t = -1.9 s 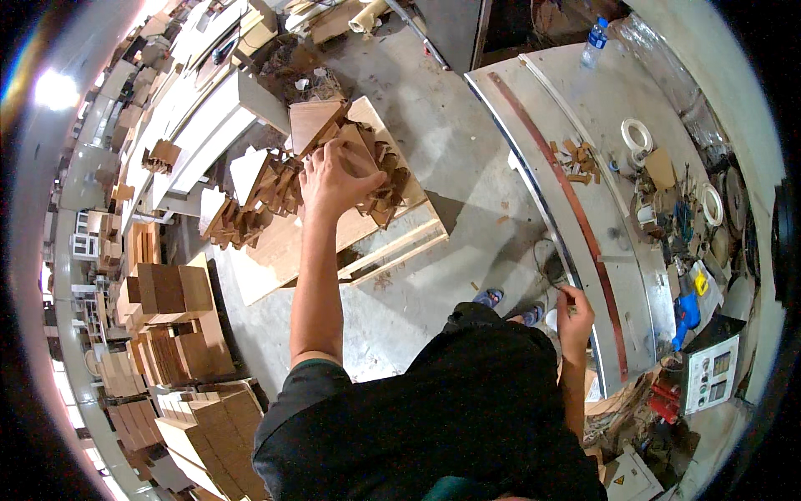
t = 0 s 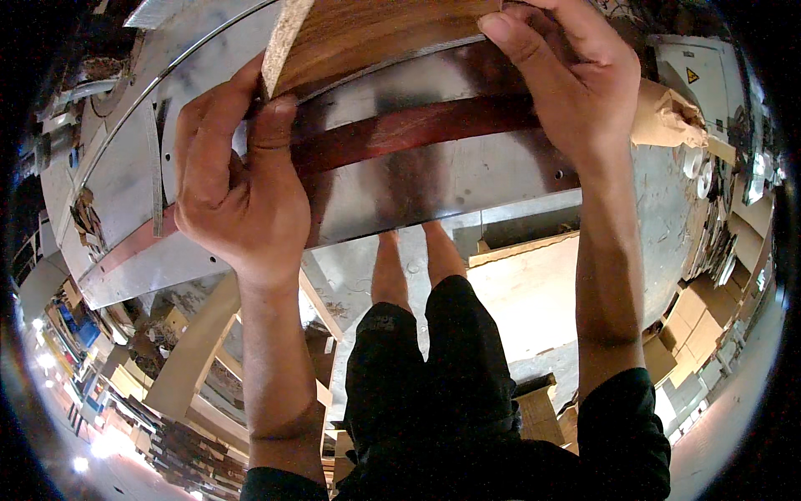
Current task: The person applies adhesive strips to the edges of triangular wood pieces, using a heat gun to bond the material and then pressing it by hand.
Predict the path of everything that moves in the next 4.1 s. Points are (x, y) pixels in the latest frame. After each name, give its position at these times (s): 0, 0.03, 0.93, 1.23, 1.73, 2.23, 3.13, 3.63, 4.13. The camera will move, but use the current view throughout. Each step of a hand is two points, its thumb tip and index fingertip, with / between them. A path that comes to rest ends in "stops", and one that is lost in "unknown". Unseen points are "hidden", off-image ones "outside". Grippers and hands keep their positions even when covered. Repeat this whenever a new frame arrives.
triangular wood piece: (382, 28) (382, 27) (402, 34) (407, 35) (396, 29) (392, 29) (392, 35) (397, 36) (402, 41)
left hand: (280, 96)/(260, 61) (281, 95)/(262, 61) (290, 105)/(275, 74) (295, 96)/(284, 55) (286, 81)/(269, 36) (268, 114)/(266, 48) (307, 118)/(284, 55) (307, 116)/(290, 58) (309, 112)/(294, 62)
right hand: (489, 26)/outside (489, 26)/outside (491, 36)/(484, 4) (492, 34)/(486, 6) (495, 26)/(497, 5) (488, 33)/(496, 12) (489, 40)/(493, 9) (491, 42)/(495, 9) (495, 46)/(502, 14)

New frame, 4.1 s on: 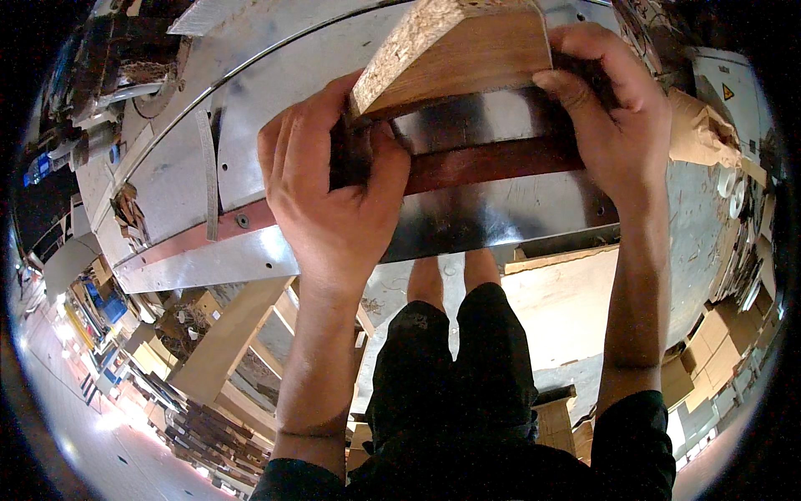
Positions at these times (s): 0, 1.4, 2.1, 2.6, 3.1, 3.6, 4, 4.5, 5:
triangular wood piece: (456, 56) (447, 105) (390, 117) (408, 106) (74, 164) hidden hidden hidden hidden
left hand: (372, 133)/(358, 84) (365, 136)/(365, 103) (370, 137)/(364, 111) (396, 113)/(389, 86) unknown
right hand: (550, 76)/(557, 45) (532, 94)/(533, 63) (374, 136)/(371, 98) (415, 129)/(411, 96) (282, 364)/(144, 365) unknown

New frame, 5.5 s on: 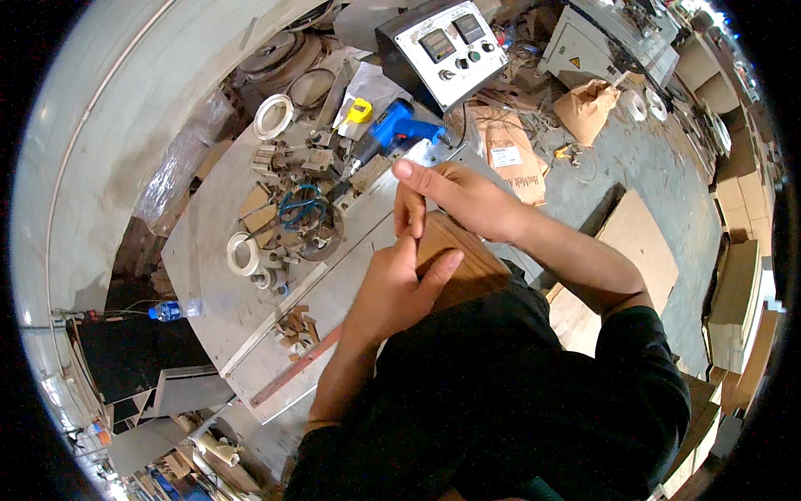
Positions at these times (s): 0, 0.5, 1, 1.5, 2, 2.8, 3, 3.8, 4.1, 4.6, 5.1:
triangular wood piece: (461, 261) (416, 203) (416, 174) (387, 156) (392, 160) (396, 153) (387, 159) (417, 207) (427, 208) (453, 147) (492, 135)
left hand: (456, 256)/(430, 229) (430, 228)/(431, 206) (420, 219)/(413, 199) (366, 161)/(320, 116) (404, 170)/(339, 119) (375, 153)/(334, 114) (361, 148)/(334, 111) (419, 186)/(400, 150) (441, 193)/(420, 155) (462, 154)/(441, 152) (490, 138)/(473, 136)
right hand: (401, 168)/(425, 234) (461, 141)/(463, 107) (444, 128)/(433, 105) (477, 79)/(381, 68) (474, 83)/(401, 94) (472, 109)/(370, 79) (455, 129)/(368, 94) (449, 216)/(423, 158) (461, 222)/(442, 180) (473, 158)/(463, 139) (497, 107)/(480, 109)

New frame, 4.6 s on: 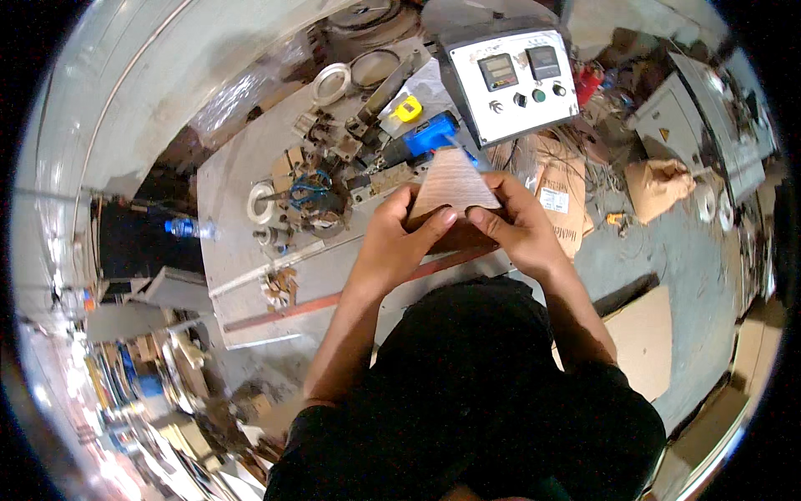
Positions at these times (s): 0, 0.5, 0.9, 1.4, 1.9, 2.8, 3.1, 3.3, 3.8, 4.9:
triangular wood piece: (453, 198) (506, 196) (490, 188) (484, 227) (401, 274) (313, 332) (300, 351) (296, 353) (300, 328) (350, 267)
short edge banding strip: hidden hidden hidden hidden hidden hidden hidden (277, 274) (320, 284) (427, 226)
left hand: (454, 211)/(441, 196) (498, 201)/(486, 190) (473, 205)/(455, 183) (476, 253)/(463, 235) (344, 281)/(371, 264) (297, 342)/(311, 324) (291, 360)/(299, 351) (288, 363)/(295, 354) (286, 337)/(299, 332) (361, 288)/(335, 267)
right hand: (469, 217)/(470, 190) (524, 168)/(508, 162) (529, 166)/(507, 155) (512, 213)/(501, 192) (419, 263)/(420, 239) (319, 301)/(296, 287) (311, 272)/(293, 257) (310, 265)/(293, 255) (357, 270)/(356, 262) (438, 227)/(436, 215)

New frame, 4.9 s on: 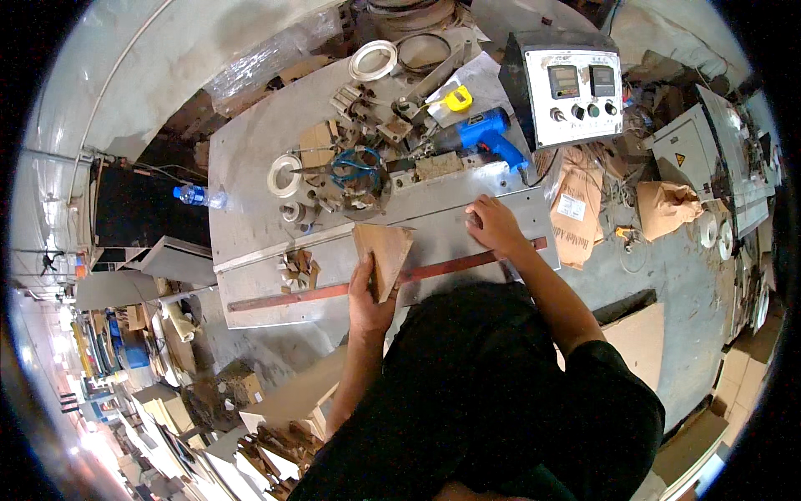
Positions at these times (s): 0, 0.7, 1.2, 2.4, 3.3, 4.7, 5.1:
triangular wood piece: (384, 254) (381, 236) (377, 251) (373, 249) (357, 264) (354, 279) (353, 279)
blue heat gun: (481, 132) (481, 132) (478, 126) (527, 123) (566, 161) (558, 170) (525, 184)
left hand: (394, 276)/(367, 253) (393, 257)/(373, 229) (365, 257)/(377, 244) (354, 250)/(369, 245) (350, 266)/(346, 265) (347, 295)/(340, 291) (421, 255)/(409, 240)
right hand: (472, 221)/(472, 209) (477, 177)/(482, 152) (473, 160)/(482, 131) (525, 151)/(549, 144) (575, 178)/(588, 173) (567, 188)/(573, 176) (548, 202)/(559, 186)

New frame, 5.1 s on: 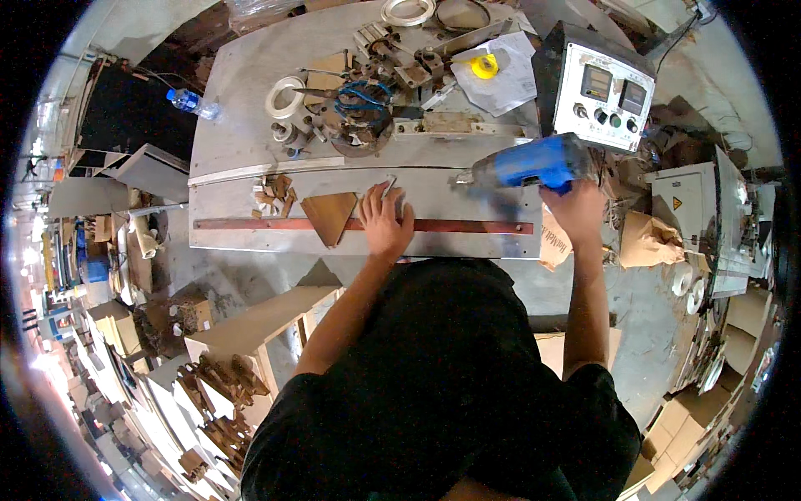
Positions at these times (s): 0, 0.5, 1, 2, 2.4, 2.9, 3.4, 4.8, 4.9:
blue heat gun: (532, 164) (505, 156) (506, 156) (509, 158) (514, 162) (509, 160) (507, 157) (558, 179) (549, 157)
left hand: (405, 207)/(396, 189) (423, 205)/(412, 183) (426, 205)/(413, 182) (426, 205)/(414, 183) (425, 206)/(415, 184) (424, 207)/(415, 186) (424, 207)/(415, 187) (420, 221)/(423, 207) (411, 221)/(406, 202)
right hand: (548, 190)/(562, 178) (527, 173)/(542, 162) (532, 175)/(544, 164) (532, 177)/(545, 165) (537, 181)/(551, 170) (532, 181)/(547, 172) (529, 177)/(544, 167) (551, 202)/(563, 203) (544, 185)/(556, 185)

